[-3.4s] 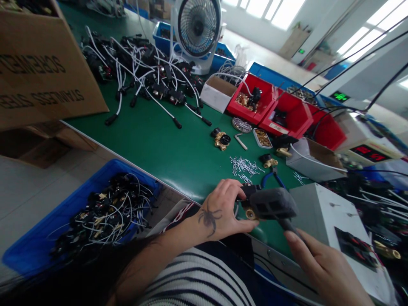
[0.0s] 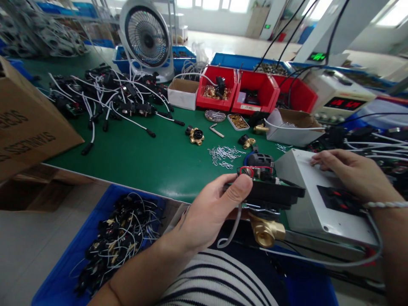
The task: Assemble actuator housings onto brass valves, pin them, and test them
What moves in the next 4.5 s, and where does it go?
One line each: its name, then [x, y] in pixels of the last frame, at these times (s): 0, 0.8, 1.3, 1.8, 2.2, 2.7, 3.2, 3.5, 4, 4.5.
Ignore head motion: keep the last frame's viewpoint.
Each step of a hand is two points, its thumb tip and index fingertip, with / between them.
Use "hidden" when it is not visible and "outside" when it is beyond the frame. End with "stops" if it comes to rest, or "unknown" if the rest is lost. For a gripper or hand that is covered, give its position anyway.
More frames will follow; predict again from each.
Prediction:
black actuator with brass valve assembly: [266, 202] [270, 201] [268, 200] [261, 194] [260, 192] [259, 191] [253, 191] [251, 189] [247, 188] [247, 186]
left hand: [256, 170]/[261, 178] [281, 221]/[263, 179] [284, 222]/[263, 176] [252, 175]/[260, 175] [244, 172]/[261, 177] [242, 169]/[256, 169] [229, 171]/[255, 170] [225, 170]/[261, 175] [223, 169]/[258, 176] [223, 168]/[256, 176]
right hand: [316, 152]/[312, 162] [317, 151]/[315, 163] [319, 150]/[315, 162] [316, 151]/[315, 163] [317, 150]/[316, 163] [316, 151]/[316, 163] [323, 147]/[316, 164] [318, 150]/[313, 160] [315, 154]/[315, 161] [315, 157]/[314, 162]

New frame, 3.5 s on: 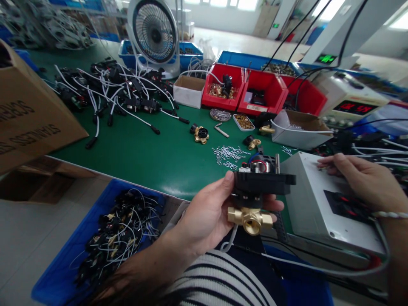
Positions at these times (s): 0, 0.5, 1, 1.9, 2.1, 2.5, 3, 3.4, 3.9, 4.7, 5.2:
black actuator with brass valve assembly: [258, 191] [255, 189] [255, 188] [253, 187] [253, 187] [253, 188] [231, 193] [238, 194] [262, 193] [262, 191] [253, 187]
left hand: [232, 170]/[270, 177] [230, 170]/[266, 178] [230, 168]/[265, 178] [228, 167]/[264, 173] [227, 167]/[261, 174] [227, 168]/[259, 174] [235, 175]/[262, 183] [231, 170]/[264, 184] [256, 182]/[242, 160] [267, 200]/[245, 164] [246, 172]/[235, 169]
right hand: [328, 154]/[320, 164] [324, 158]/[323, 165] [324, 161]/[321, 166] [324, 165]/[322, 165] [322, 166]/[322, 166] [321, 166]/[322, 166] [317, 167]/[319, 166] [317, 165]/[317, 164] [318, 160]/[319, 164] [298, 215]/[305, 171] [259, 244]/[249, 227]

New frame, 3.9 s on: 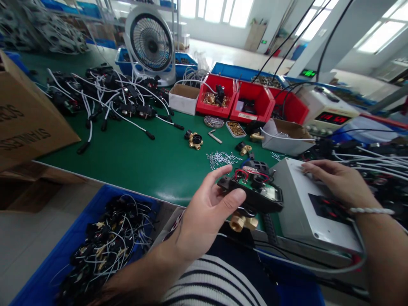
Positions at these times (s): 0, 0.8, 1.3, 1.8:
black actuator with brass valve assembly: [251, 196] [250, 195] [242, 191] [239, 192]
left hand: [245, 186]/[233, 166] [254, 203]/[235, 169] [235, 177]/[227, 174] [231, 176]/[223, 172]
right hand: [301, 166]/[303, 169] [282, 217]/[286, 176] [250, 247]/[240, 230] [241, 251]/[231, 246]

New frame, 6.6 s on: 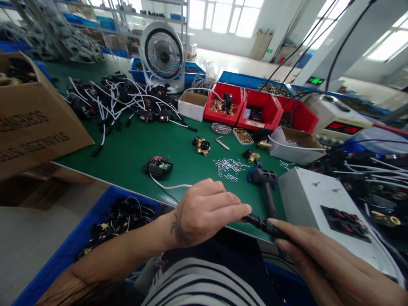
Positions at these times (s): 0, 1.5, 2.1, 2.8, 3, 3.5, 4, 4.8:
black actuator housing with white lead: [159, 167] [242, 209] [244, 207] [219, 196] [219, 196] [219, 196] [214, 191] [216, 181]
brass valve with round black flange: [203, 147] [203, 147] [203, 147] [207, 146] [207, 149] [273, 206] [279, 219] [226, 222]
grey test cable with black connector: [275, 230] hidden hidden hidden hidden [365, 290] [365, 290] hidden
left hand: [244, 212]/[249, 206] [258, 243]/[222, 166] [233, 209]/[236, 196] [208, 151]/[209, 146] [207, 154]/[209, 149] [244, 188]/[234, 174] [220, 198]/[219, 178] [199, 174]/[213, 159]

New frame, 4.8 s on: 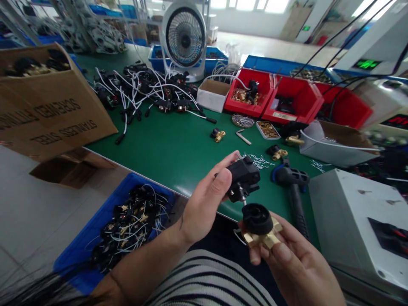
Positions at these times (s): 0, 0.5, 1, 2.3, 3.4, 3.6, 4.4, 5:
black actuator housing with white lead: [242, 178] [257, 185] [232, 175] [284, 216] [239, 181] [237, 179] [260, 202] [264, 210]
brass valve with round black flange: [260, 226] [265, 229] [280, 235] hidden [280, 239] [274, 240] [247, 232] [247, 237]
left hand: [225, 168]/[239, 153] [250, 189]/[254, 155] [208, 161]/[229, 152] [310, 267]/[265, 175] [218, 163]/[240, 160] [219, 169]/[234, 156] [282, 235]/[254, 165] [281, 236]/[265, 170]
right hand: [272, 237]/[256, 213] [281, 237]/[257, 213] [279, 252]/[281, 219] [308, 230]/[285, 219] [312, 244]/[264, 222] [307, 252]/[259, 215] [268, 243]/[258, 209] [275, 247]/[254, 216]

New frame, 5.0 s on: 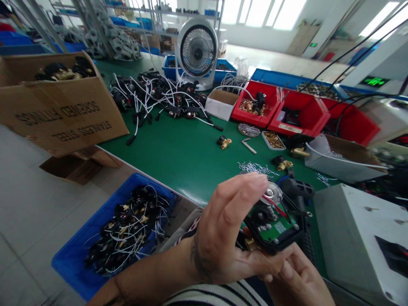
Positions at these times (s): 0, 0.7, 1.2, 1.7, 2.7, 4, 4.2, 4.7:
black actuator housing with white lead: [271, 218] [256, 194] [262, 192] [270, 191] [264, 205] [231, 187] [234, 187] [247, 192]
brass valve with round black flange: [252, 244] [267, 241] [264, 237] [270, 219] [270, 234] [238, 205] [241, 205] [254, 218]
small metal retaining pin: hidden hidden hidden hidden hidden [255, 176] [263, 176] [270, 194]
left hand: [286, 245]/[275, 180] [263, 207]/[241, 159] [257, 195]/[263, 165] [290, 249]/[267, 170] [277, 258]/[263, 196] [240, 213]/[231, 181] [244, 214]/[232, 178] [259, 234]/[243, 179]
right hand: [279, 256]/[259, 225] [284, 256]/[259, 223] [279, 245]/[259, 220] [280, 221]/[259, 208] unknown

